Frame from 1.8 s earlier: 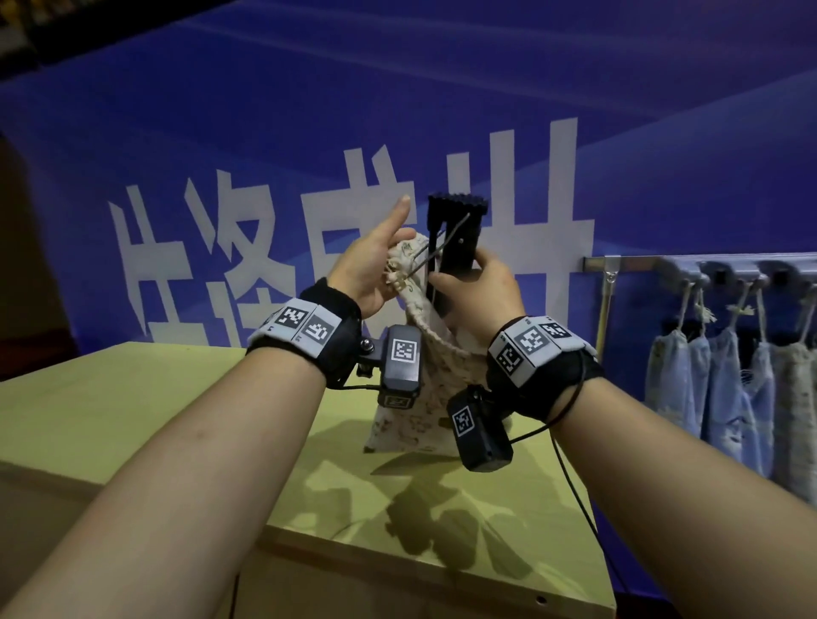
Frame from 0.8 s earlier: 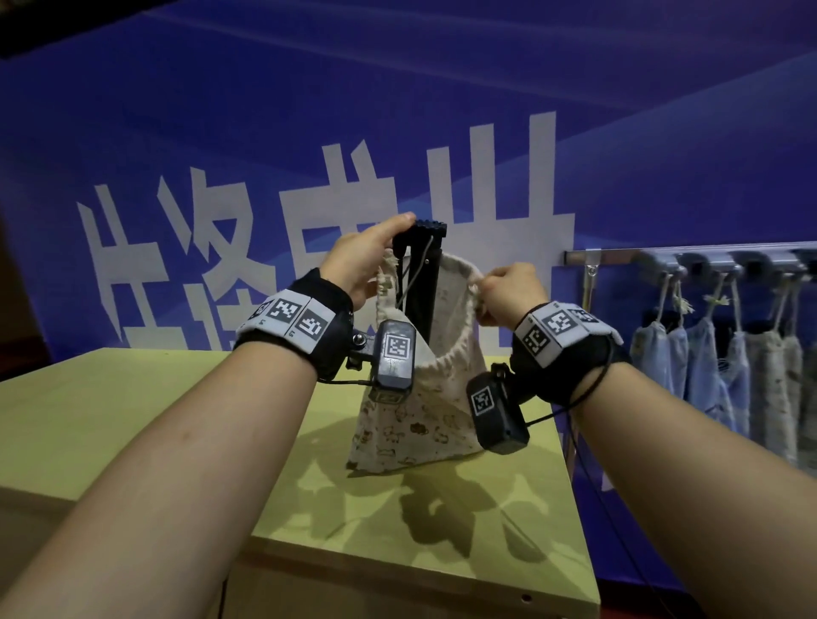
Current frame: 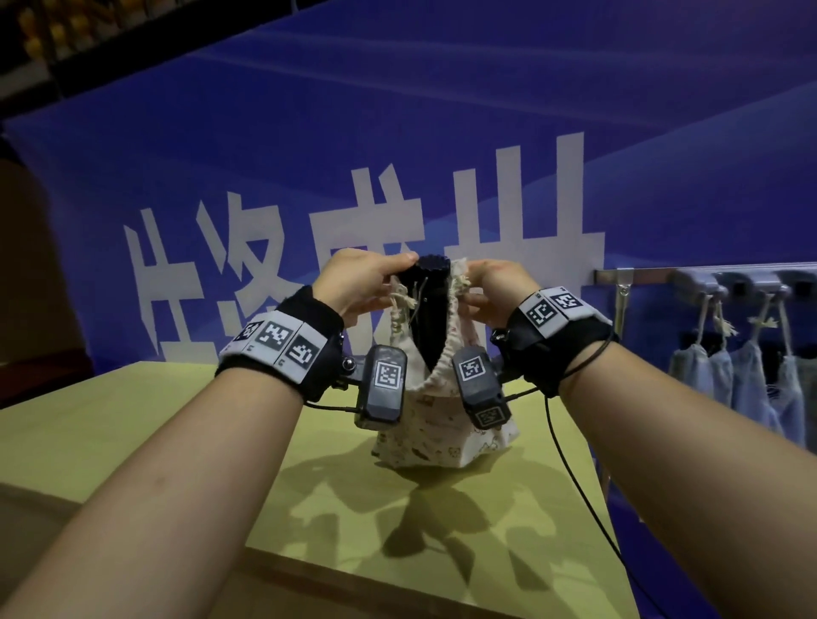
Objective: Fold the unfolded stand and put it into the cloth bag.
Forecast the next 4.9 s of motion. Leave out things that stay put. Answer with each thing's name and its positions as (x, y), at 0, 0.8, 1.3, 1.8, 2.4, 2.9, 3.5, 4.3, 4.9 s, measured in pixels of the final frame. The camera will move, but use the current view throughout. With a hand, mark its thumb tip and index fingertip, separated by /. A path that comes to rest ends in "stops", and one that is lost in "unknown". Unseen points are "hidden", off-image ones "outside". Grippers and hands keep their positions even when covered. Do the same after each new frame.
black folding stand: (430, 304) (495, 313) (491, 298) (500, 300) (505, 301) (507, 307) (511, 313) (509, 319) (509, 323)
cream patterned drawstring bag: (437, 396) (484, 393) (487, 385) (486, 381) (491, 382) (490, 382) (496, 385) stops
left hand: (415, 255)/(410, 267) (491, 288)/(484, 307) (482, 272)/(478, 301) (489, 275)/(482, 303) (494, 277)/(487, 302) (501, 279)/(489, 302) (507, 285)/(493, 308) (505, 293)/(491, 316) (506, 296)/(491, 315)
right hand: (465, 279)/(465, 269) (546, 333)/(526, 323) (549, 347)/(542, 326) (554, 334)/(551, 338) (563, 324)/(557, 309) (497, 340)/(503, 348) (538, 354)/(530, 334) (518, 353)/(517, 355) (531, 332)/(533, 337)

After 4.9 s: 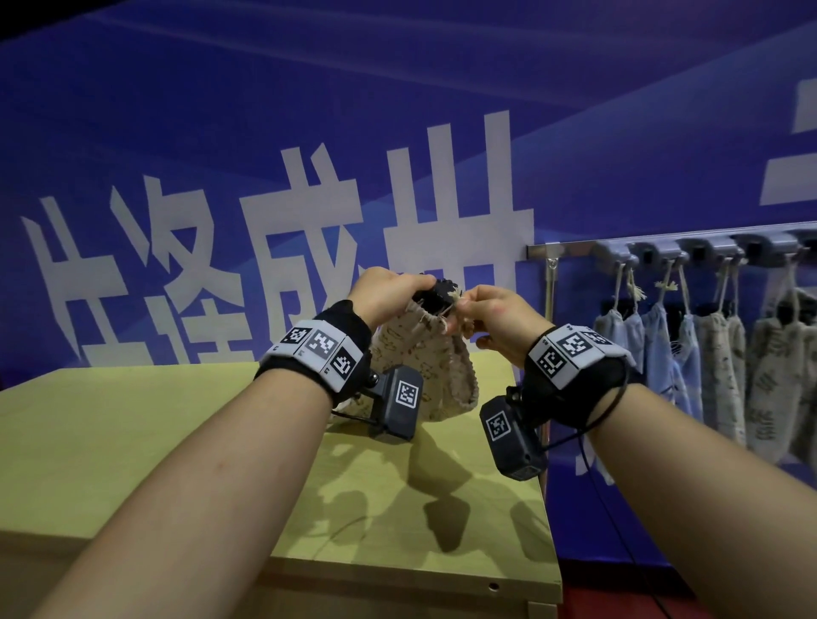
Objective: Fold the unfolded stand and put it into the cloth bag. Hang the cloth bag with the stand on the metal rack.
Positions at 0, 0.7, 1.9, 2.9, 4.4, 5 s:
black folding stand: (437, 299) (440, 301) (447, 312) (435, 329) outside outside
cream patterned drawstring bag: (426, 357) (427, 358) (421, 361) (407, 375) outside outside
left hand: (432, 272)/(419, 291) (432, 277)/(421, 293) (454, 287)/(452, 298) (441, 314)/(435, 316) outside outside
right hand: (457, 306)/(458, 310) (457, 308)/(461, 321) (472, 251)/(471, 259) (469, 275)/(460, 254) outside outside

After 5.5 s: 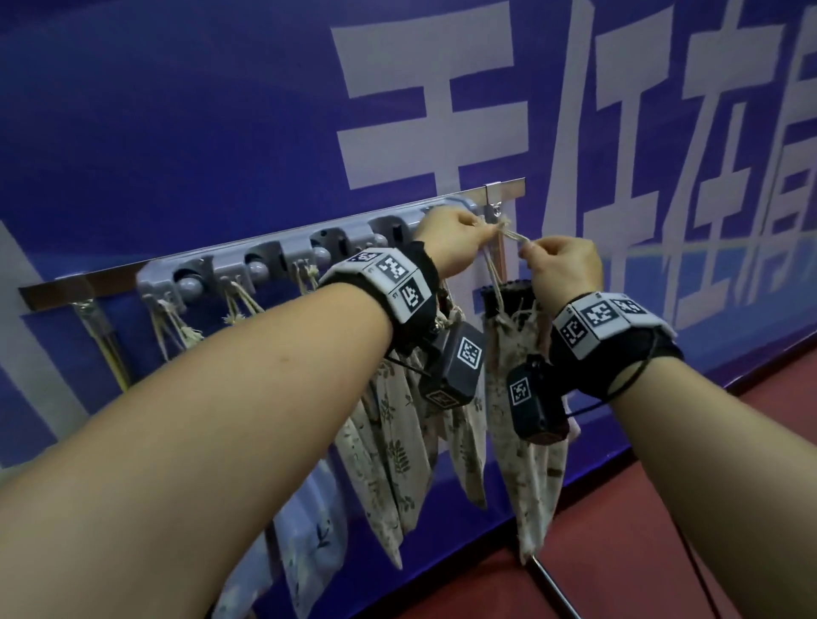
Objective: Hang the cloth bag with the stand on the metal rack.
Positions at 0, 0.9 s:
black folding stand: (511, 300) (471, 294)
cream patterned drawstring bag: (526, 428) (484, 397)
left hand: (499, 222)/(495, 244) (465, 232)/(452, 233)
right hand: (525, 237)/(512, 251) (484, 248)/(479, 255)

